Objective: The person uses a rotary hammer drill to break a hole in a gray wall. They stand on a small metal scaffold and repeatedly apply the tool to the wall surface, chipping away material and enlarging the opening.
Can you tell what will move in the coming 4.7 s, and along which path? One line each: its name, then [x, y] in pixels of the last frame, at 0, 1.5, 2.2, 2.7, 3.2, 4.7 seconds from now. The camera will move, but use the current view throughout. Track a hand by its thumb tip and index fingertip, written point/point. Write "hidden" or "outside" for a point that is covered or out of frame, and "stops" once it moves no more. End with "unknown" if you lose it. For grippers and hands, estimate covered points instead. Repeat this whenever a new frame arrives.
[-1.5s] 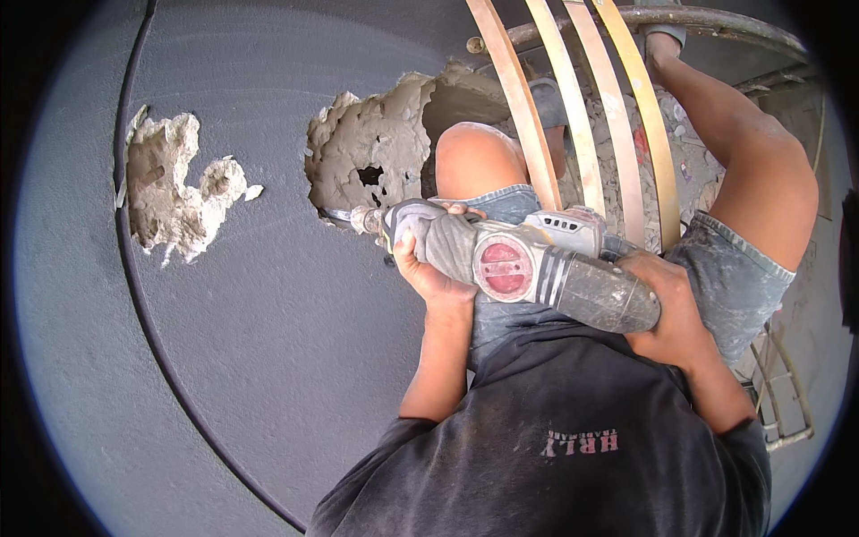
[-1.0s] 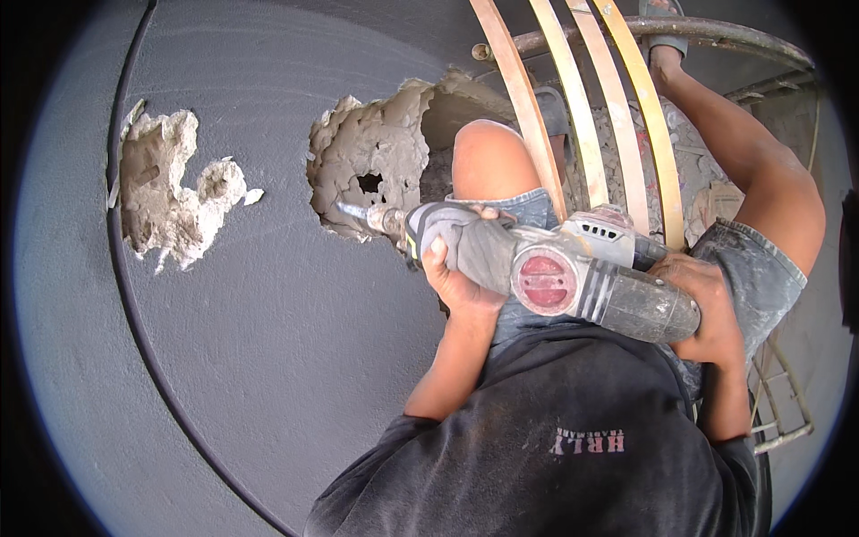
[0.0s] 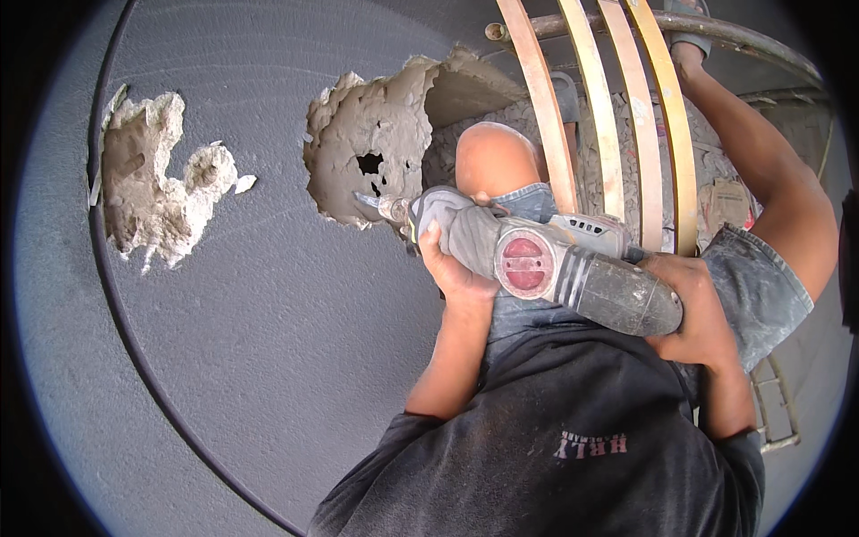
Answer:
gray rotary hammer drill with red dial: [526, 262] [494, 238] [502, 280] [490, 284] [487, 280] [543, 227]
left hand: [430, 227]/[466, 199] [406, 218]/[436, 196] [399, 247]/[425, 219] [396, 249]/[421, 220] [393, 245]/[423, 217] [432, 200]/[465, 172]
right hand: [651, 326]/[647, 276] [601, 297]/[593, 245] [608, 352]/[601, 309] [595, 357]/[588, 314] [588, 352]/[584, 312] [665, 295]/[676, 238]

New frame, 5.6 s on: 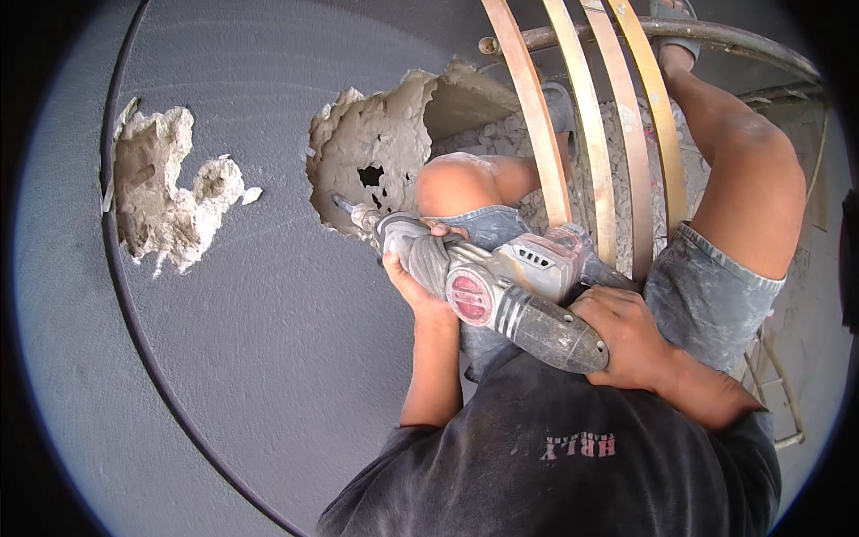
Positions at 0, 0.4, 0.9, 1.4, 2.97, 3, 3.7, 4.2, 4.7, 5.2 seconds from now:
gray rotary hammer drill with red dial: [483, 289] [489, 272] [525, 236] [508, 244] [479, 255] [479, 254] [445, 267] [498, 277] [472, 279] [459, 264]
left hand: [392, 249]/[420, 229] [401, 231]/[437, 210] [437, 196]/[471, 175] [421, 212]/[450, 191] [404, 221]/[432, 204] [404, 220]/[432, 204] [377, 232]/[402, 213] [413, 236]/[448, 216] [389, 240]/[425, 221] [379, 232]/[414, 214]
right hand: [583, 359]/[573, 316] [591, 332]/[585, 301] [621, 316]/[628, 273] [614, 307]/[614, 267] [565, 316]/[560, 281] [565, 316]/[560, 280] [513, 329]/[507, 282] [598, 342]/[591, 303] [569, 349]/[560, 313] [554, 325]/[544, 290]

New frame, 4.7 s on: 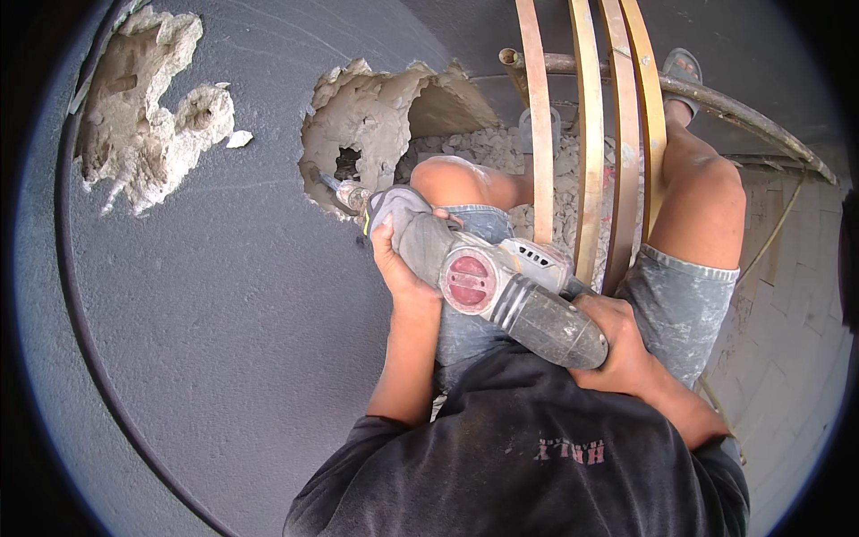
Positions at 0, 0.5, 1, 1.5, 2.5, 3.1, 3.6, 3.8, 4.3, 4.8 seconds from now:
gray rotary hammer drill with red dial: [475, 278] [462, 259] [505, 284] [484, 287] [464, 272] [505, 298] [494, 268] [493, 267] [464, 248] [533, 269]
left hand: [382, 223]/[424, 209] [372, 213]/[413, 200] [406, 235]/[441, 216] [383, 243]/[414, 219] [364, 234]/[393, 211] [406, 251]/[439, 228] [391, 238]/[423, 218] [390, 235]/[420, 214] [371, 225]/[398, 206] [430, 221]/[469, 199]
right hand: [571, 359]/[567, 321] [558, 334]/[553, 297] [604, 353]/[598, 314] [566, 358]/[571, 325] [545, 347]/[539, 309] [605, 368]/[598, 328] [593, 334]/[592, 294] [593, 330]/[590, 291] [559, 315]/[546, 268] [632, 348]/[633, 297]

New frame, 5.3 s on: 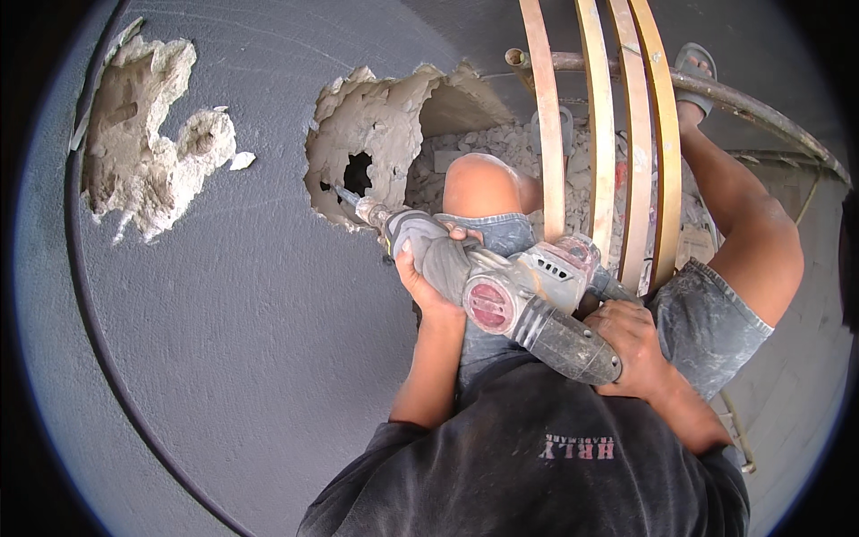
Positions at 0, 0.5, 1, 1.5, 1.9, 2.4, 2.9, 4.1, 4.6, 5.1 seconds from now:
gray rotary hammer drill with red dial: [499, 293] [497, 276] [494, 257] [455, 237] [482, 260] [486, 264] [490, 246] [469, 251] [476, 215] [482, 225]
left hand: [403, 246]/[439, 225] [404, 218]/[443, 202] [406, 196]/[435, 184] [375, 200]/[405, 185] [402, 205]/[441, 193] [410, 216]/[448, 207] [422, 195]/[455, 187] [402, 196]/[440, 187] [412, 163]/[440, 155] [417, 173]/[446, 165]
right hand: [588, 359]/[589, 330] [588, 350]/[587, 317] [584, 327]/[593, 294] [536, 309]/[539, 258] [575, 342]/[575, 298] [574, 340]/[569, 300] [570, 320]/[570, 284] [543, 332]/[542, 295] [548, 295]/[547, 260] [561, 310]/[560, 268]

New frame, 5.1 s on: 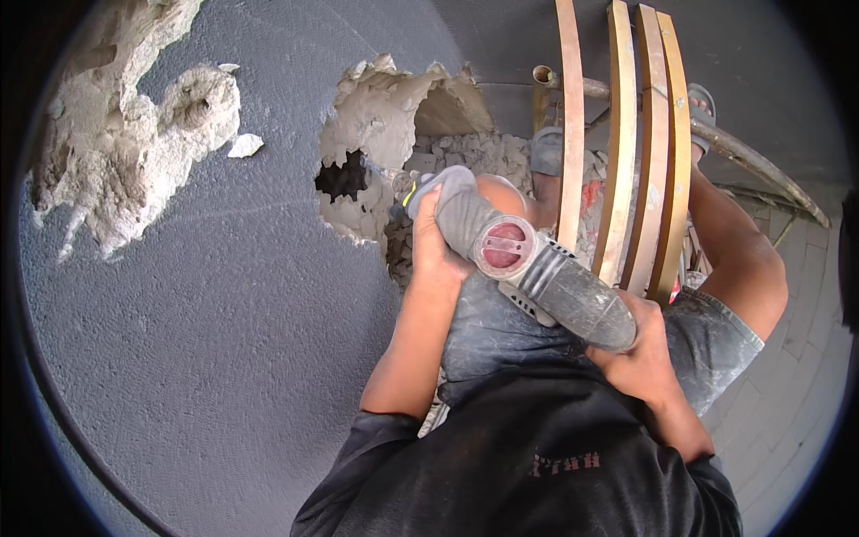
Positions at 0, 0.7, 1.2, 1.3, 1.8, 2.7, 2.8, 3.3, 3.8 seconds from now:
gray rotary hammer drill with red dial: [510, 252] [516, 205] [523, 190] [524, 186] [517, 187] [502, 175] [500, 170] [541, 243] [545, 223]
left hand: [434, 185]/[464, 180] [439, 144]/[463, 144] [444, 132]/[467, 131] [444, 130]/[469, 130] [436, 125]/[464, 124] [422, 119]/[453, 116] [425, 116]/[456, 115] [455, 172]/[481, 168] [465, 155]/[486, 154]
right hand: [593, 345]/[592, 304] [600, 281]/[600, 249] [603, 248]/[597, 220] [603, 244]/[596, 217] [594, 243]/[587, 222] [575, 220]/[576, 200] [575, 216]/[575, 200] [611, 331]/[609, 303] [616, 311]/[615, 287]

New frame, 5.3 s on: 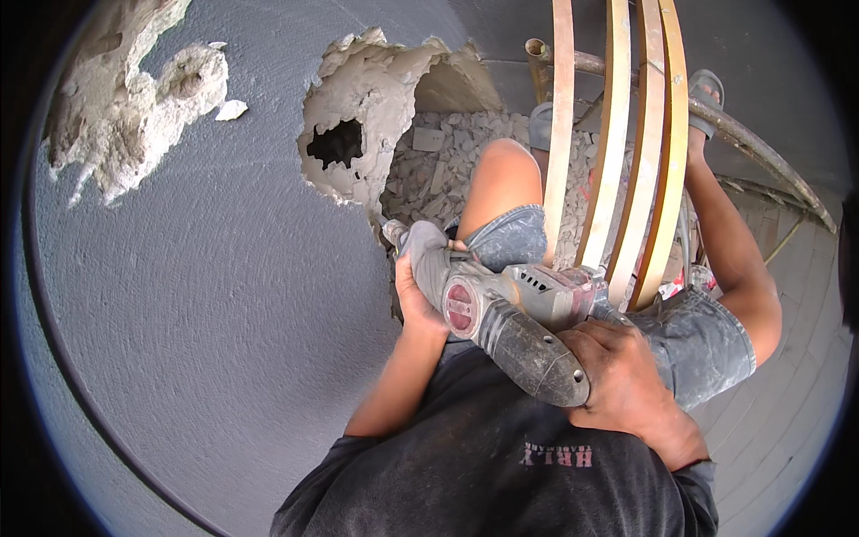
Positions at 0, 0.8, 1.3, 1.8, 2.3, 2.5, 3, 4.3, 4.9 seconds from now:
gray rotary hammer drill with red dial: [486, 303] [473, 287] [466, 281] [469, 264] [473, 233] [467, 253] [470, 304] [462, 292] [465, 297]
left hand: [403, 248]/[451, 243] [397, 246]/[434, 240] [394, 240]/[428, 231] [395, 224]/[425, 214] [407, 193]/[428, 191] [403, 213]/[429, 205] [382, 268]/[411, 242] [381, 255]/[397, 235] [387, 266]/[407, 242]
right hand: [567, 390]/[559, 345] [540, 361]/[541, 333] [532, 351]/[535, 323] [544, 322]/[543, 290] [556, 282]/[556, 256] [553, 313]/[547, 281] [505, 374]/[515, 364] [497, 362]/[506, 352] [505, 367]/[515, 358]

